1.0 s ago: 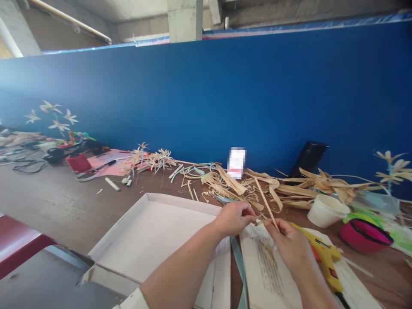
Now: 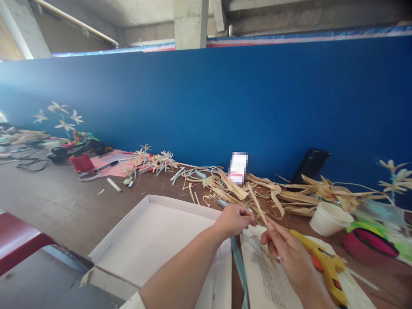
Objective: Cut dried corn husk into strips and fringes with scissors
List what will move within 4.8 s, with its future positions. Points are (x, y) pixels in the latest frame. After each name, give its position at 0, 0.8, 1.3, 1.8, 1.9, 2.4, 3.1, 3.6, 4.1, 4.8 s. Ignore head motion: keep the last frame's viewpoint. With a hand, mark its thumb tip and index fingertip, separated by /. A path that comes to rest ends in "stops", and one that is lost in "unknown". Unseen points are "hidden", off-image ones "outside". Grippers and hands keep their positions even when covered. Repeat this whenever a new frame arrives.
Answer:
thin wooden stick: (257, 206) (258, 207) (259, 208) (255, 211) (255, 211) (257, 210) (283, 200) (283, 201) (280, 201) (262, 204)
small corn husk piece: (254, 220) (253, 221) (256, 222) (258, 226) (257, 227) (257, 225) (265, 242) (268, 251) hidden hidden
left hand: (255, 219)/(255, 223) (251, 222)/(253, 225) (254, 220)/(254, 222) (261, 221)/(261, 226) (259, 221)/(258, 226) (254, 223)/(252, 225) (261, 241)/(267, 241) (262, 239)/(267, 243) (252, 237)/(248, 236) (260, 223)/(258, 225)

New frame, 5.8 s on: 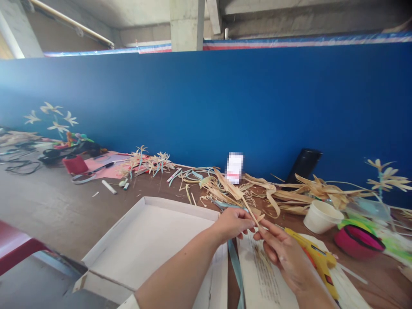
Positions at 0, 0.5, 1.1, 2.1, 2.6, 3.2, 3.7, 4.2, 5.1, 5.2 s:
black-handled scissors: (232, 214) (232, 214) (232, 214) (232, 214) (232, 214) (232, 214) (232, 214) (232, 217) (220, 196) (222, 194)
thin wooden stick: (250, 210) (272, 205) (263, 204) (247, 212) (272, 201) (263, 211) (253, 216) hidden hidden hidden
left hand: (256, 224)/(254, 227) (249, 221)/(248, 224) (249, 220)/(246, 222) (249, 221)/(247, 223) (251, 227)/(252, 229) (241, 214)/(238, 215) (231, 205)/(231, 211) (229, 215)/(230, 212) (224, 198)/(225, 196) (229, 197)/(229, 194)
right hand: (260, 227)/(255, 217) (273, 220)/(274, 211) (268, 223)/(266, 213) (259, 227)/(253, 217) (272, 220)/(272, 212) (262, 227)/(262, 219) (257, 232)/(257, 227) unknown

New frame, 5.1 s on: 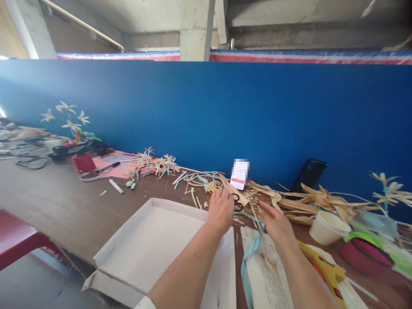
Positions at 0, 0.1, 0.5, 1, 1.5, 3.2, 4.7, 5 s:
black-handled scissors: (236, 201) (239, 199) (250, 205) (306, 214) (332, 229) (290, 210) (283, 236) (286, 237)
left hand: (232, 203)/(233, 201) (236, 203)/(237, 200) (252, 213)/(254, 208) (255, 240)/(269, 244) (257, 239)/(251, 225) unknown

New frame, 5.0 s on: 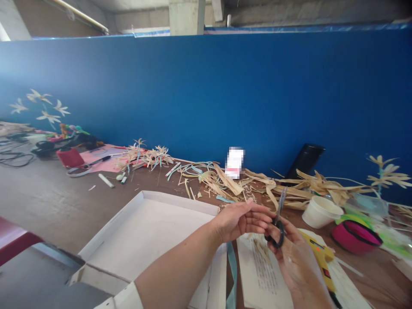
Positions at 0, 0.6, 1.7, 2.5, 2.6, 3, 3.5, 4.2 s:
black-handled scissors: (277, 224) (280, 224) (285, 225) (316, 227) (318, 229) (321, 231) (320, 232) (316, 231)
left hand: (250, 199)/(269, 210) (263, 216)/(256, 217) (264, 219)/(257, 218) (232, 199)/(232, 202) (229, 200)/(229, 203) (224, 200)/(229, 197) (249, 217)/(252, 215) (265, 254)/(261, 254)
right hand: (269, 225)/(272, 214) (268, 223)/(273, 214) (271, 225)/(279, 215) (304, 224)/(302, 216) (307, 225)/(305, 218) (312, 227)/(308, 218) (312, 227)/(305, 218) (307, 225)/(302, 217)

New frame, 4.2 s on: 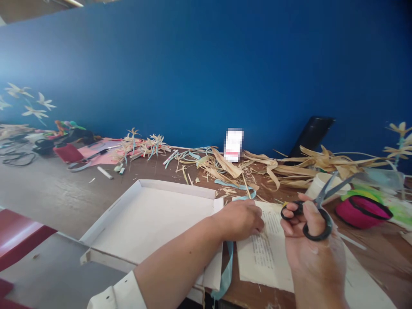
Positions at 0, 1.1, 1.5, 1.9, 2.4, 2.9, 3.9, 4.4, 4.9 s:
black-handled scissors: (315, 209) (262, 208) (259, 208) (257, 208) (257, 207) (265, 207) (258, 210) stops
dried corn husk strip: (263, 233) (250, 186) (248, 184) (248, 184) (248, 183) (249, 183) (245, 182) stops
left hand: (262, 232)/(258, 232) (251, 189)/(248, 187) (252, 184)/(247, 184) (252, 185)/(247, 185) (253, 186)/(247, 185) (252, 187)/(247, 187) (248, 181)/(245, 185) stops
right hand: (306, 203)/(302, 194) (258, 208)/(253, 203) (255, 208)/(251, 202) (251, 209)/(250, 202) (249, 210)/(249, 202) (257, 208)/(257, 199) (250, 211)/(248, 203) stops

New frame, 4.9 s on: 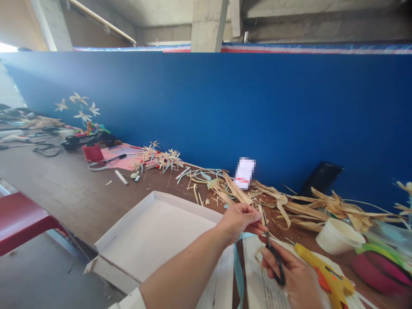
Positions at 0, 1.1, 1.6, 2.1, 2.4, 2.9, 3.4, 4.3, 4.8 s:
dried corn husk strip: (261, 213) (260, 210) (258, 209) (255, 208) stops
left hand: (266, 212)/(259, 217) (260, 209)/(257, 210) (257, 206)/(250, 207) (255, 206)/(252, 204) (255, 205)/(255, 200) (255, 204)/(256, 198) (255, 204)/(256, 199) (256, 205)/(255, 202) (256, 205)/(257, 203)
right hand: (262, 247)/(259, 238) (268, 245)/(264, 235) (271, 247)/(261, 237) (268, 250)/(257, 240) stops

